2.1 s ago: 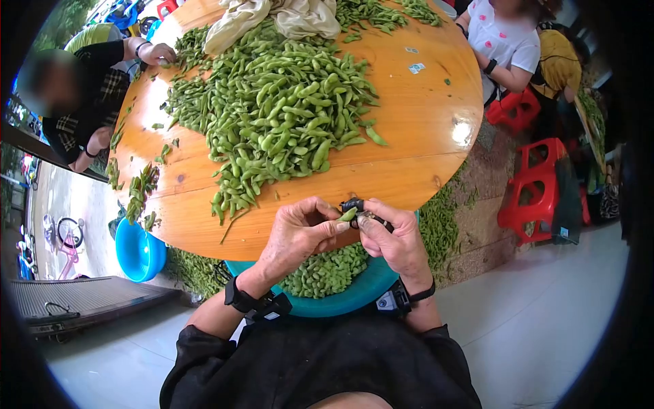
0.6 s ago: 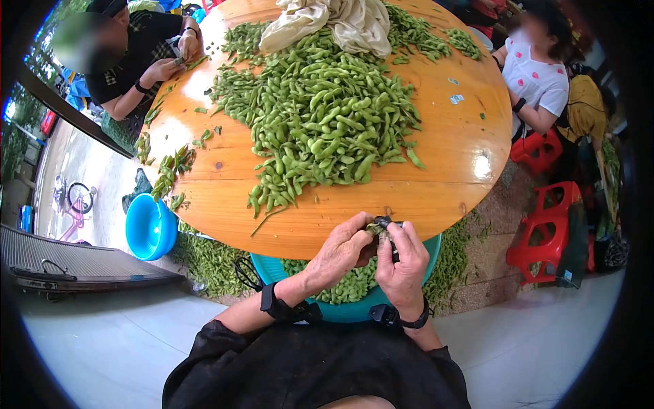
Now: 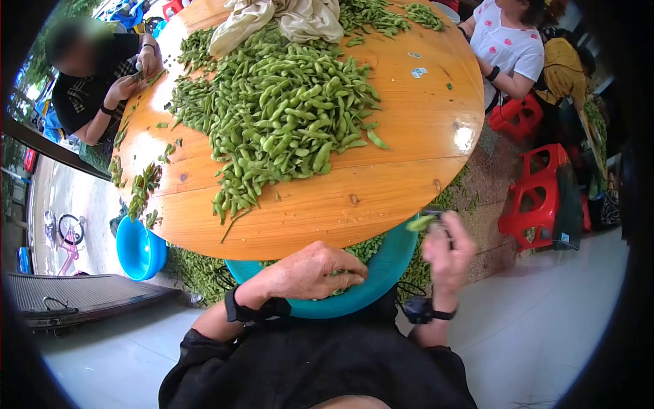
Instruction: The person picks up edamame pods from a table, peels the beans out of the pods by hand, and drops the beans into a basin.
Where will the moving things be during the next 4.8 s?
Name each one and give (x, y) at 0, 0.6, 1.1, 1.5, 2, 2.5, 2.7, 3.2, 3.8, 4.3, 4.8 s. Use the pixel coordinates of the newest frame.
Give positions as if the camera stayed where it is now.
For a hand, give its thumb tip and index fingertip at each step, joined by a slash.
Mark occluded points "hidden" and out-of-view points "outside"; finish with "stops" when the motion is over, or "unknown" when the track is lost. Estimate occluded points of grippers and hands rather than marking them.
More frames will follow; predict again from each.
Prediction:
small black peeling tool: (433, 215) (436, 219) (351, 195) (342, 199) (352, 209) (350, 212) (350, 207) (333, 205) (341, 215) (407, 213) (445, 208)
green edamame pod: hidden hidden (341, 197) (337, 197) (346, 212) (339, 214) (339, 210) (316, 205) (327, 216) (391, 222) hidden
left hand: (354, 262)/(364, 253) (322, 176)/(320, 163) (329, 207)/(333, 208) (324, 208)/(320, 206) (333, 214)/(331, 215) (333, 219)/(341, 201) (330, 215)/(338, 197) (316, 207)/(333, 197) (326, 215)/(337, 212) (343, 251)/(354, 243) (327, 169)/(325, 159)
right hand: (432, 228)/(428, 220) (437, 228)/(440, 216) (354, 209)/(344, 192) (345, 208)/(333, 196) (355, 220)/(345, 210) (351, 227)/(349, 211) (348, 226)/(347, 206) (327, 225)/(328, 204) (344, 231)/(344, 215) (404, 232)/(405, 219) (442, 223)/(446, 208)

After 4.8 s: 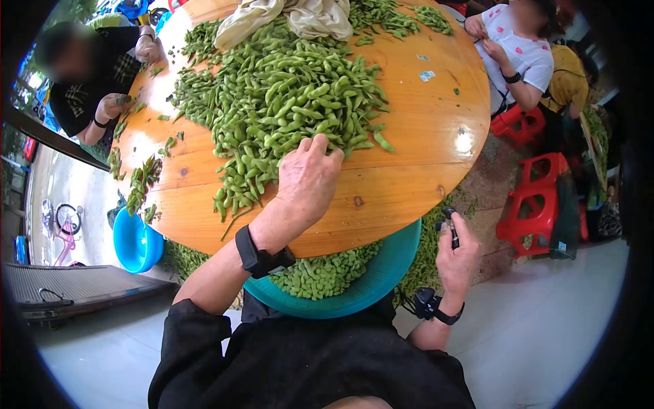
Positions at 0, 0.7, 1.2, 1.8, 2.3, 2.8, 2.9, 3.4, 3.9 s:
small black peeling tool: (449, 214) (351, 206) (362, 217) (356, 218) (349, 212) (418, 219) (461, 222) (420, 210) (384, 209)
green edamame pod: hidden (346, 205) (356, 224) (346, 218) (340, 218) (404, 217) (447, 221) hidden hidden
short green edamame pod: hidden (328, 177) (328, 177) (328, 177) (328, 177) (328, 177) (328, 177) (341, 176) (360, 199)
left hand: (333, 169)/(331, 159) (335, 217)/(331, 211) (347, 231)/(348, 213) (341, 228)/(353, 215) (333, 225)/(352, 203) (335, 255)/(356, 240) (340, 264)/(355, 255) (330, 188)/(330, 174) (350, 194)/(354, 188)
right hand: (445, 229)/(449, 214) (352, 216)/(341, 203) (365, 230)/(355, 216) (356, 232)/(355, 220) (352, 226)/(352, 214) (415, 233)/(415, 220) (450, 237)/(452, 222) (422, 223)/(423, 207) (385, 225)/(384, 209)

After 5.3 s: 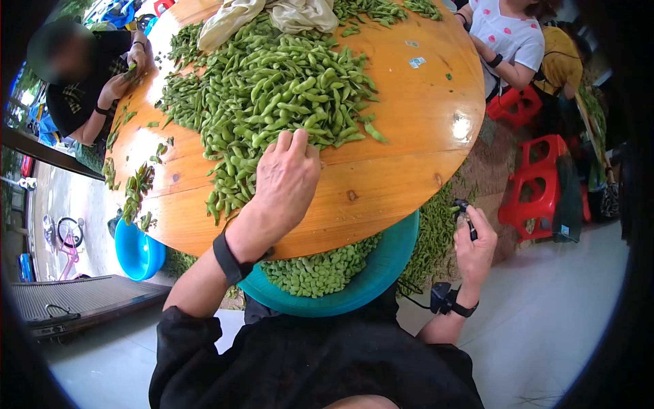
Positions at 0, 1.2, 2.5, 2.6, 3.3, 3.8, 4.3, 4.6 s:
small black peeling tool: (462, 207) (340, 195) (341, 202) (344, 202) (354, 199) (368, 201) (362, 203) (360, 204)
green edamame pod: hidden (331, 192) (327, 202) (329, 201) (341, 203) (351, 202) (343, 208) (341, 211)
left hand: (314, 165)/(309, 157) (324, 206)/(317, 201) (324, 206)/(344, 195) (325, 208)/(345, 194) (331, 199)/(343, 203) (349, 208)/(345, 221) (349, 215)/(351, 226) (338, 210)/(346, 224)
right hand: (459, 221)/(459, 207) (343, 205)/(328, 195) (339, 219)/(340, 201) (341, 219)/(341, 201) (355, 215)/(356, 198) (363, 216)/(368, 201) (361, 218)/(355, 203) (357, 219)/(354, 208)

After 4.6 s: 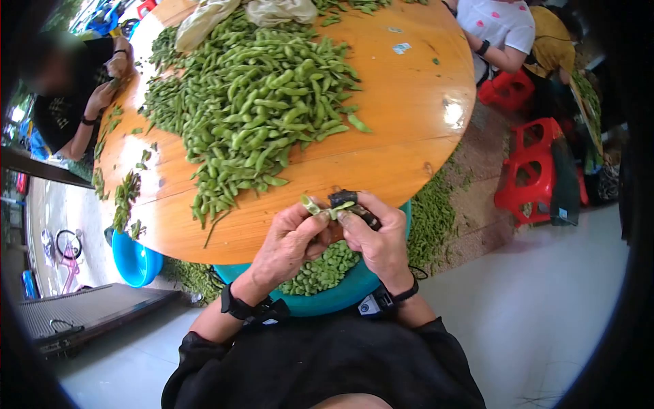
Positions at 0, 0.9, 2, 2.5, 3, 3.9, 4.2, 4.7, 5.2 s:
small black peeling tool: (344, 199) (436, 194) (333, 195) (334, 202) (322, 204) (419, 190) (338, 188) (321, 196) (330, 201)
green edamame pod: (359, 123) (365, 127) (329, 201) (326, 212) (312, 210) hidden hidden hidden hidden
green edamame pod: hidden hidden hidden hidden hidden hidden (292, 186) (317, 202) (323, 212)
left hand: (322, 208)/(331, 221) (346, 131)/(358, 120) (314, 212)/(308, 207) (325, 218)/(325, 218) (310, 219)/(327, 209) (261, 192)/(270, 176) (285, 195)/(286, 180) (306, 209)/(302, 200) (319, 220)/(317, 218)
right hand: (342, 216)/(338, 204) (437, 205)/(438, 192) (340, 205)/(326, 193) (337, 219)/(333, 208) (327, 220)/(324, 205) (423, 206)/(421, 191) (344, 205)/(338, 188) (327, 212)/(316, 198) (334, 213)/(323, 205)

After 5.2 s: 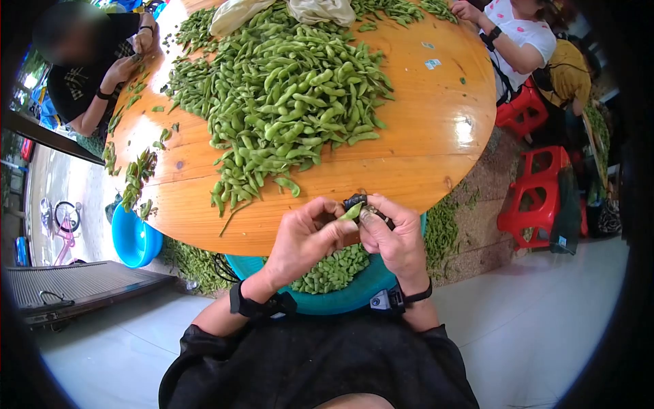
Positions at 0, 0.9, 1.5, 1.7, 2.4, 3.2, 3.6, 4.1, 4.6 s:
small black peeling tool: (360, 202) (349, 210) (403, 226) (468, 226) (358, 205) (471, 215) (382, 198) (362, 206) (364, 210)
green edamame pod: (352, 213) (339, 216) (391, 237) hidden hidden hidden hidden hidden hidden
curved green edamame pod: (289, 185) (289, 185) (289, 185) (289, 185) (350, 201) hidden hidden hidden hidden
green edamame pod: hidden hidden hidden hidden hidden (366, 139) (375, 198) (359, 209) (358, 216)
left hand: (347, 220)/(344, 218) (341, 219)/(348, 220) (332, 267)/(351, 265) (302, 235)/(317, 225) (338, 218)/(336, 209) (349, 151)/(349, 144) (358, 207)/(357, 204) (345, 216)/(344, 213) (355, 217)/(352, 203)
right hand: (363, 215)/(352, 206) (353, 225)/(353, 210) (408, 240)/(404, 227) (465, 244)/(463, 229) (361, 216)/(348, 204) (467, 224)/(472, 212) (387, 211)/(377, 193) (366, 220)/(356, 206) (366, 223)/(360, 214)

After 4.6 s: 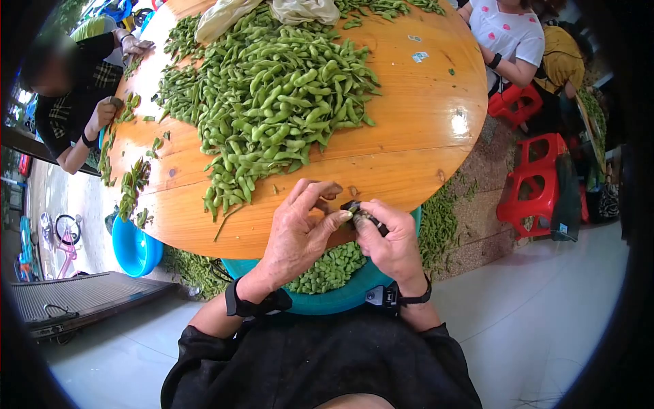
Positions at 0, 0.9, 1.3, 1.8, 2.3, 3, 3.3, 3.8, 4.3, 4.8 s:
small black peeling tool: (355, 208) (354, 216) (350, 209) (352, 206) (358, 201) (374, 197) (363, 207) (365, 209) stops
green edamame pod: (348, 215) (344, 218) (339, 208) (339, 209) (342, 206) (363, 204) (363, 197) (359, 197) (349, 199) (353, 201)
left hand: (346, 215)/(342, 201) (341, 220)/(344, 212) (333, 206)/(353, 200) (333, 212)/(355, 195) (338, 210)/(355, 190) (349, 212)/(355, 211) (348, 211)/(341, 207) (348, 215)/(342, 201) (338, 213)/(344, 202) (334, 215)/(349, 205)
right hand: (356, 221)/(351, 212) (358, 230)/(355, 219) (348, 226)/(347, 208) (354, 222)/(352, 207) (357, 218)/(360, 203) (377, 208)/(368, 198) (366, 216)/(355, 206) (362, 218)/(352, 207) (354, 221)/(355, 209) (364, 219)/(365, 211)

